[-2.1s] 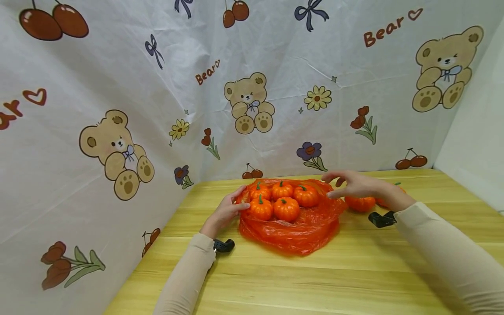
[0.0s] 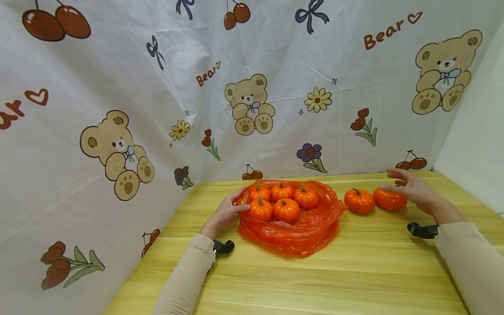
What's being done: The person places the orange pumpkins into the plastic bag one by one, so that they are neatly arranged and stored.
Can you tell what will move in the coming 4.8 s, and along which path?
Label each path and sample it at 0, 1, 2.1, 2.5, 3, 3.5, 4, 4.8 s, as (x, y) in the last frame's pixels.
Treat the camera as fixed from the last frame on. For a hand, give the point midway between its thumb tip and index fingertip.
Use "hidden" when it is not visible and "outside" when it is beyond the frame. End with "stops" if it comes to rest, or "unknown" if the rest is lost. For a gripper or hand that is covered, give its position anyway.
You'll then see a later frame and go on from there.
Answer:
small orange pumpkin: (390, 198) (390, 197) (389, 184) (379, 179) (362, 177) (343, 181) (327, 187) (315, 201)
right hand: (390, 178) (389, 192) (389, 178) (378, 174) (360, 172) (341, 178) (325, 186) (314, 200)

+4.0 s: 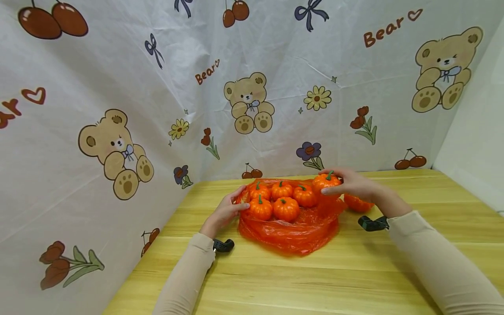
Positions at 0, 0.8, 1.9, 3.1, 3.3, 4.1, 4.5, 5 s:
small orange pumpkin: (327, 186) (315, 199) (314, 208) stops
right hand: (325, 184) (314, 199) (318, 203) (345, 184) (349, 182) (357, 190) (355, 196) (356, 196)

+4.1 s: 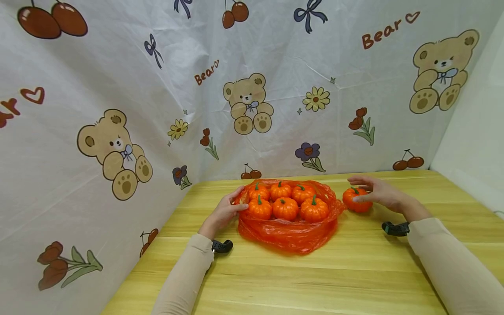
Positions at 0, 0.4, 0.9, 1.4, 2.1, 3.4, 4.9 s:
small orange pumpkin: (357, 199) (356, 198) (356, 198) (355, 195) (345, 184) (302, 196) (291, 214)
right hand: (355, 190) (354, 196) (354, 197) (353, 193) (343, 183) (300, 198) (293, 219)

